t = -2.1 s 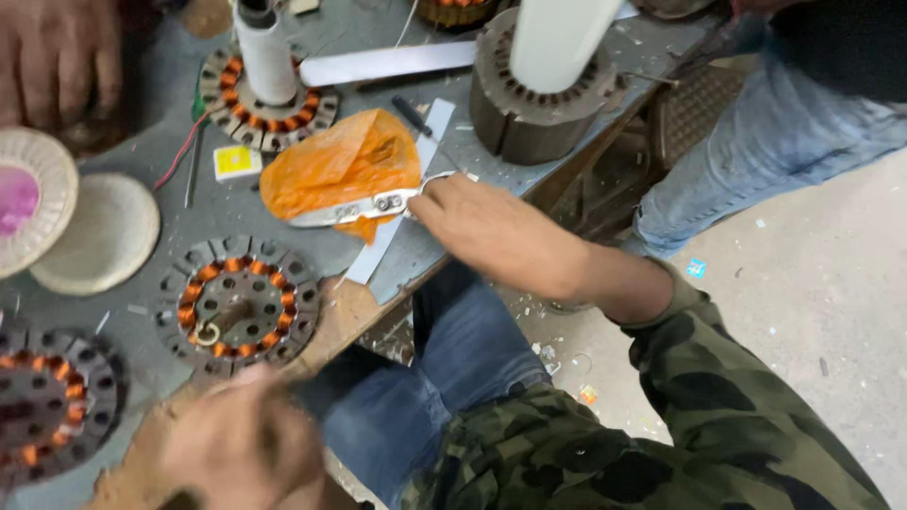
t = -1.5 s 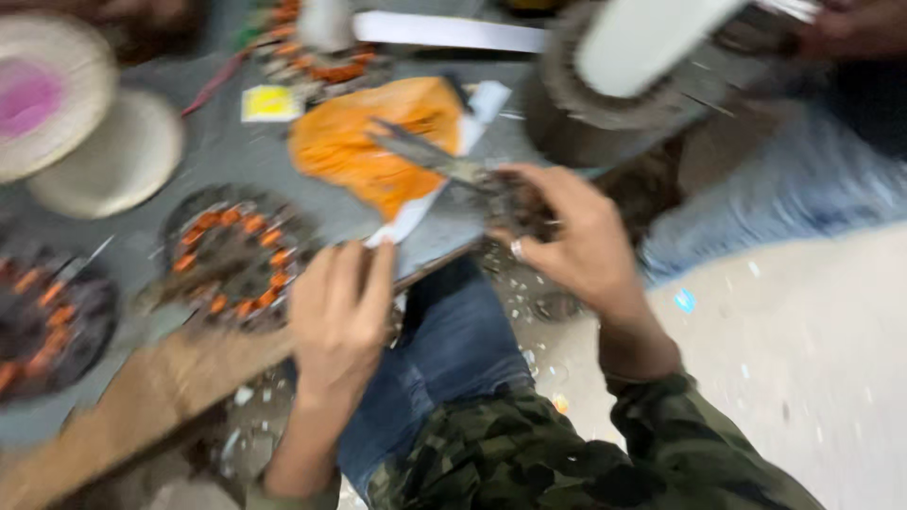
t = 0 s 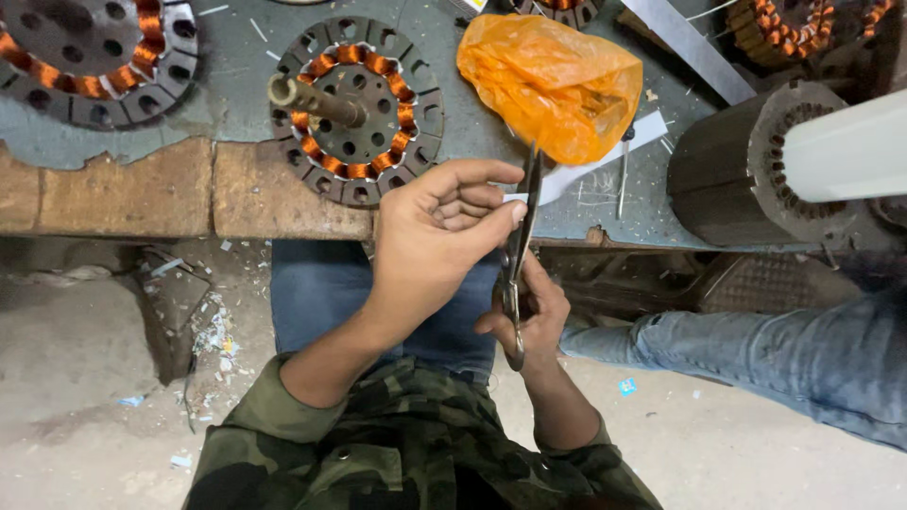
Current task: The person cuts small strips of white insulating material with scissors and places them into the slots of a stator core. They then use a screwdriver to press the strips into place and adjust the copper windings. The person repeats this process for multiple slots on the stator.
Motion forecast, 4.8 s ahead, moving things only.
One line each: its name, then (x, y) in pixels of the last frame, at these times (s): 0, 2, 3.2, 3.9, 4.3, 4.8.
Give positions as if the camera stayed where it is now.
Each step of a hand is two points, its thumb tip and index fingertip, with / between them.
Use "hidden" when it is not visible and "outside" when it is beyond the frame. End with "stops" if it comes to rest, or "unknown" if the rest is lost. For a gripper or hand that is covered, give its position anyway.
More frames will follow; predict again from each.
metal scissors: (519, 248) (539, 116) (539, 116) (539, 116) (539, 116) (553, 119)
white insulation strip: (574, 171) (504, 124) stops
grey stator with copper windings: (354, 111) hidden (358, 93) (372, 82) (359, 94) (352, 105)
right hand: (470, 321)/(510, 242) (454, 307)/(456, 296) (453, 155)/(450, 140) (413, 123)/(412, 104) (538, 159)/(535, 115) (576, 206)/(591, 122)

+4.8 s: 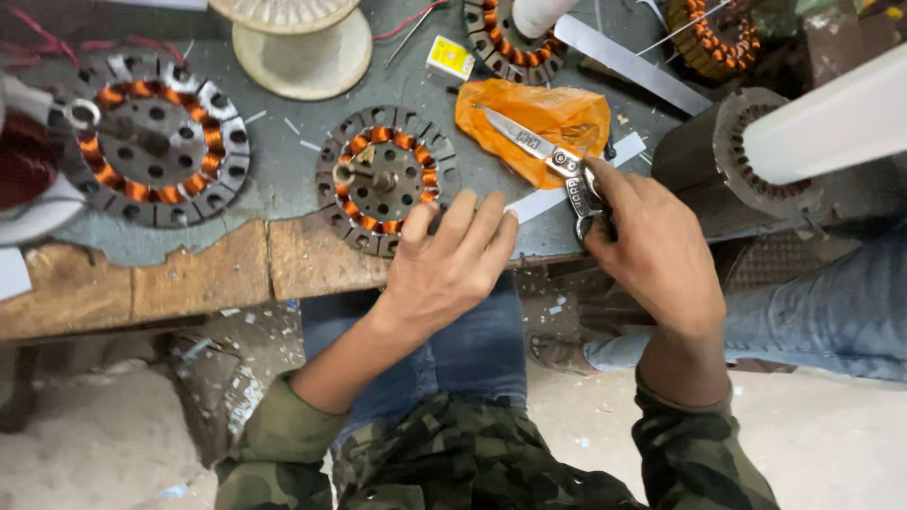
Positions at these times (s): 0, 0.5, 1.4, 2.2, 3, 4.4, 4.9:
metal scissors: (560, 160) (668, 253) (547, 279) (577, 183) (562, 157) stops
white insulation strip: (546, 198) (593, 176) (600, 197) (554, 200) stops
grey stator with copper windings: (385, 180) (385, 180) (385, 180) (385, 180) (385, 180) (405, 167) (408, 170)
left hand: (496, 237)/(502, 210) (551, 243)/(542, 216) (552, 238)/(546, 206) (483, 284)/(492, 262) (483, 304)/(485, 284) (436, 240)/(415, 192) (438, 237)/(414, 195)
right hand: (595, 227)/(594, 158) (605, 287)/(645, 250) (540, 353)/(540, 267) (565, 249)/(606, 165) (514, 293)/(519, 274) (462, 202)/(463, 188) (461, 213)/(453, 196)

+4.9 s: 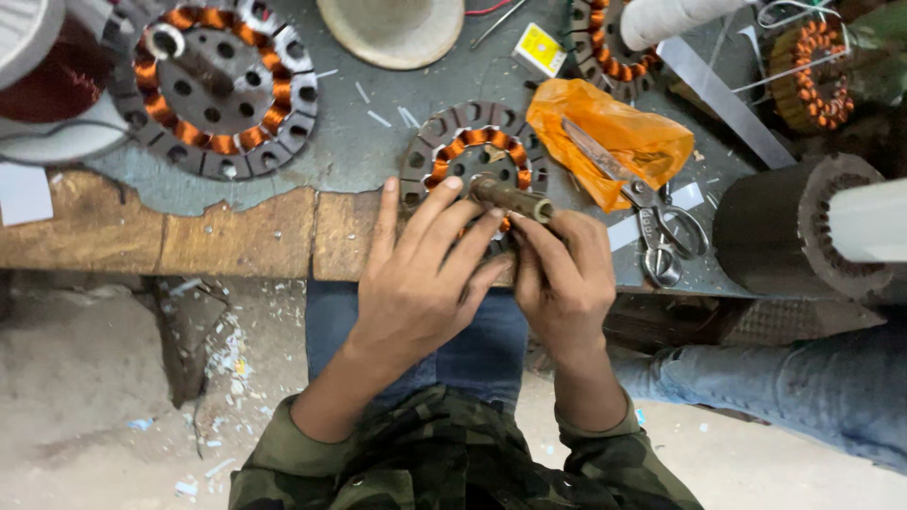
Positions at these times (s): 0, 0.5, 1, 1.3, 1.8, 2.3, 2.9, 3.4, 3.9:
grey stator with copper windings: (478, 177) (474, 181) (260, 209) (236, 191) (222, 201) (183, 198) (216, 197) stops
white thread spool: (673, 14) (673, 14) (673, 14) (673, 14) (673, 14) (673, 14) (673, 14) outside hidden
left hand: (500, 258)/(487, 210) (498, 202)/(495, 174) (289, 206)/(272, 196) (248, 179)/(224, 173) (203, 173)/(176, 151) (211, 257)/(93, 290) (459, 240)/(450, 209) (443, 254)/(432, 210) (436, 252)/(437, 213)
right hand: (523, 234)/(524, 217) (523, 252)/(527, 247) (521, 254)/(523, 253) (520, 251)/(522, 250) (513, 271)/(514, 264) (497, 287)/(493, 270) (713, 130)/(835, 92) (737, 2)/outside unknown

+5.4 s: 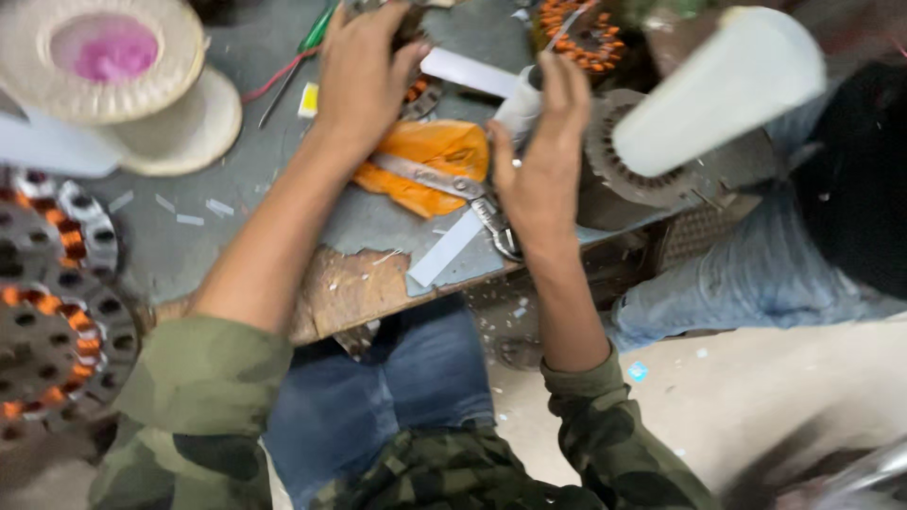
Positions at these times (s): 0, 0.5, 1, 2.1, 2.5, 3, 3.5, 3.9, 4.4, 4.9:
metal scissors: (471, 191) (471, 191) (471, 191) (471, 191) (471, 191) (471, 191) (471, 191) (456, 193) (564, 243) (483, 370)
white insulation strip: (453, 241) (453, 241) (453, 241) (453, 241) (453, 241) (453, 241) (453, 241) (453, 241) (469, 222) (478, 222)
blue-rimmed stator with copper windings: (411, 82) (390, 69) (361, 49) (315, 307) (317, 302) (318, 296) (268, 257) (210, 241) stops
right hand: (492, 123)/(550, 62) (500, 131)/(534, 64) (504, 107)/(546, 65) (371, 276)/(381, 248) (369, 283)/(382, 282) (376, 283)/(377, 285) (494, 210)/(485, 189) (509, 246)/(479, 204) (569, 290)/(584, 232) (488, 440)/(469, 360)

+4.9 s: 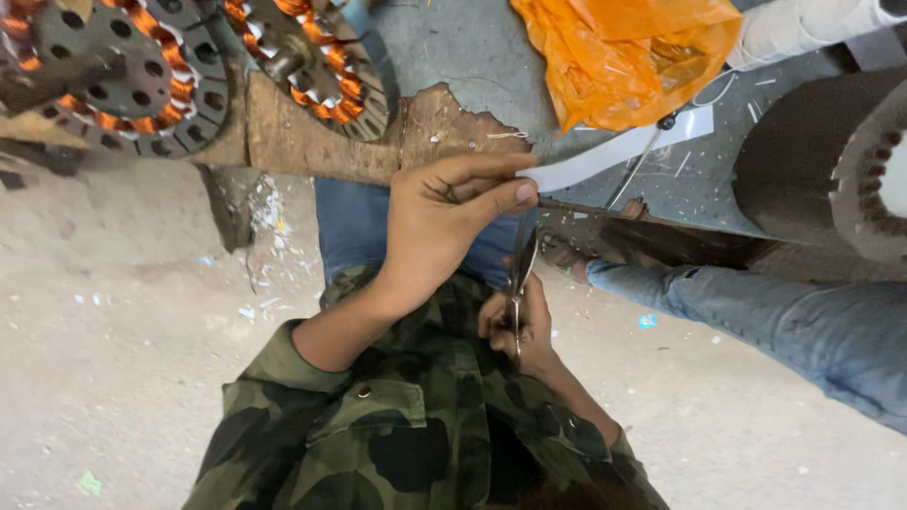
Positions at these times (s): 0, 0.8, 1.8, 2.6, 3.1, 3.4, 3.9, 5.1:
metal scissors: (520, 276) (539, 249) (520, 256) (608, 146) (606, 55) stops
white insulation strip: (612, 153) (622, 129) (664, 75) stops
blue-rimmed stator with copper windings: (305, 57) (305, 57) (305, 57) (305, 57) (305, 57) (305, 57) (336, 8) (423, 115)
small white insulation piece: hidden hidden (484, 175) (455, 192) (439, 202) (363, 144) (450, 153) (462, 182)
left hand: (522, 190)/(524, 157) (533, 184)/(539, 154) (485, 185)/(485, 122) (421, 217)/(437, 190) (418, 204)/(434, 180) (313, 145)/(290, 103) (348, 43)/outside (427, 181)/(423, 92)
right hand: (490, 336)/(513, 259) (505, 304)/(531, 227) (477, 302)/(500, 233) (539, 217)/(627, 140) (576, 154)/(584, 95) (412, 142)/(404, 127) (471, 145)/(470, 129) (460, 191)/(457, 190)

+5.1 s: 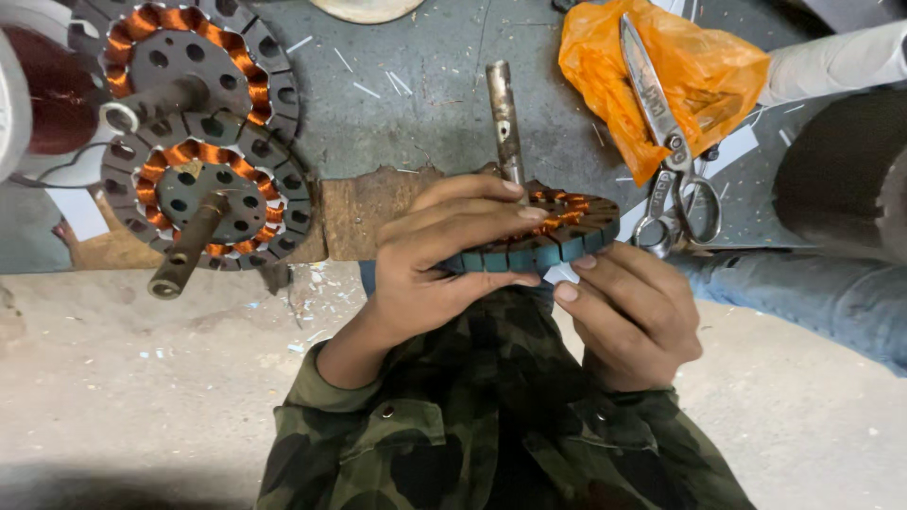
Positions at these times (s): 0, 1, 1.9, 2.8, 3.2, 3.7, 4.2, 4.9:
blue-rimmed stator with copper windings: (531, 234) (546, 232) (551, 243) (533, 267) (535, 271) (534, 269) (552, 237) (544, 239)
small white insulation piece: (561, 273) (588, 269) hidden hidden hidden hidden hidden hidden
left hand: (531, 278)/(527, 214) (543, 266)/(558, 216) (546, 280)/(558, 231) (547, 310)/(538, 230) (539, 307)/(530, 258) (542, 308)/(532, 255) (566, 283)/(562, 223) (552, 276)/(543, 222)
right hand: (556, 277)/(563, 286) (592, 281)/(576, 264) (592, 295)/(572, 271) (554, 288)/(583, 237) (555, 284)/(575, 256) (556, 272)/(578, 250) (559, 258)/(596, 260) (579, 249)/(630, 232)

